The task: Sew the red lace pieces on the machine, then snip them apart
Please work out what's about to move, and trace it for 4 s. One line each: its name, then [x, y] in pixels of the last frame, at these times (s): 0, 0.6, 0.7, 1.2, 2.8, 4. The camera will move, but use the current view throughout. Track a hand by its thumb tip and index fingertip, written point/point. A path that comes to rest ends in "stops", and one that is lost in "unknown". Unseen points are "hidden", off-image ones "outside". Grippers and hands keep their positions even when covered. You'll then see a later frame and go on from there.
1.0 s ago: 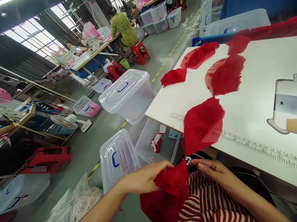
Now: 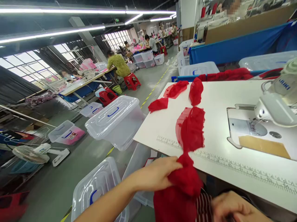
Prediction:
bunch of red lace pieces: [180, 188] outside outside [162, 221] [185, 191] [167, 216]
metal thread snips: hidden [180, 194] [179, 196] [181, 204] [230, 204] [178, 190]
left hand: [175, 180]/[180, 181] outside outside outside [177, 190]/[181, 181] [163, 207]/[169, 212]
right hand: [232, 213]/outside [183, 194]/[176, 204] [180, 196]/[173, 204] [182, 203]/[176, 211] [230, 200]/[209, 202] [176, 186]/[179, 200]

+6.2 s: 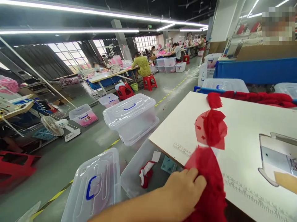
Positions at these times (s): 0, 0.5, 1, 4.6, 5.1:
bunch of red lace pieces: [208, 188] outside [200, 205] hidden hidden
chain of sewn red lace pieces: [211, 128] [207, 142] stops
metal thread snips: hidden outside hidden [250, 183] [250, 183]
small white label: [214, 151] [206, 168] stops
pale green tie string: hidden hidden hidden outside [261, 201]
left hand: [193, 203]/[198, 183] [185, 214]/[188, 204] [197, 193]/[200, 186] unknown

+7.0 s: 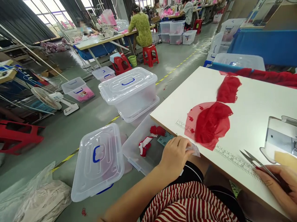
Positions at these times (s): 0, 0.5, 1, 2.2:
chain of sewn red lace pieces: [209, 124] [211, 128] [214, 138] [216, 135]
metal thread snips: [229, 174] [215, 182] [204, 179] outside
small white label: [194, 149] [192, 158] [190, 178] outside
left hand: [192, 152]/[190, 149] [200, 159]/[195, 160] [201, 180]/[203, 184] [249, 116]/[242, 118]

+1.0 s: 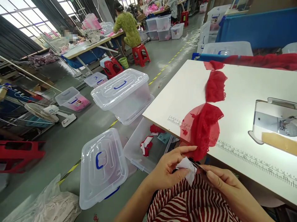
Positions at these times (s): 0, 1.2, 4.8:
chain of sewn red lace pieces: [202, 128] [208, 125] hidden
metal thread snips: [200, 168] outside hidden
small white label: [187, 170] outside outside
left hand: [191, 171]/[194, 173] [232, 102]/[227, 105] unknown
right hand: [206, 172]/[194, 170] outside/[272, 158] [285, 181]/[275, 166]

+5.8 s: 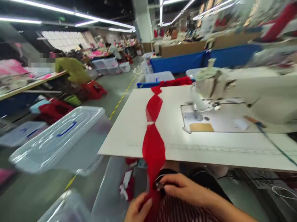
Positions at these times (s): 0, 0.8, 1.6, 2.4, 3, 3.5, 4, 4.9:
chain of sewn red lace pieces: [154, 151] [157, 155] [162, 159] [159, 144] [162, 140] [148, 151] [146, 156] [147, 148]
metal thread snips: [160, 186] [159, 199] [160, 196] [161, 193] [159, 189] [157, 185] [153, 195] [156, 192]
bunch of red lace pieces: [152, 208] [155, 219] [165, 172] outside [163, 151] [146, 212] outside [150, 220]
left hand: [155, 192]/[154, 200] [156, 209]/[161, 219] [158, 152]/[157, 149] outside/[159, 219] [154, 135]/[160, 134] [140, 214]/[149, 213] [144, 216]/[151, 215] [148, 213]/[153, 218]
right hand: [165, 187]/[158, 189] [158, 200]/[155, 207] [186, 211]/outside [161, 189]/[158, 200] unknown

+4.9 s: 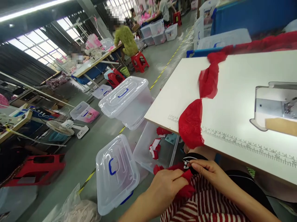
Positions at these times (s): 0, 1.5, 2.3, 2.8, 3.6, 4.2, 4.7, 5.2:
chain of sewn red lace pieces: [191, 125] [191, 125] [202, 130] [202, 126] [202, 119] [199, 129] [210, 108] [204, 120]
metal thread snips: [190, 165] hidden [194, 165] [192, 169] [216, 164] [191, 165] [196, 170] [210, 167]
bunch of red lace pieces: [183, 183] [180, 184] [180, 183] [187, 190] [189, 168] [180, 185] [206, 131] [183, 171]
left hand: [184, 178]/[185, 182] [183, 168]/[185, 175] [178, 178]/[181, 185] [181, 185]/[185, 193] [179, 167]/[186, 163] [167, 189]/[179, 181] [209, 105]/[209, 103] [168, 174]/[180, 175]
right hand: [190, 164]/[186, 172] [195, 163]/[185, 166] [198, 169]/[189, 166] [192, 167]/[185, 170] [220, 165]/[202, 162] [193, 167]/[184, 166] [199, 175]/[191, 177] [219, 172]/[202, 170]

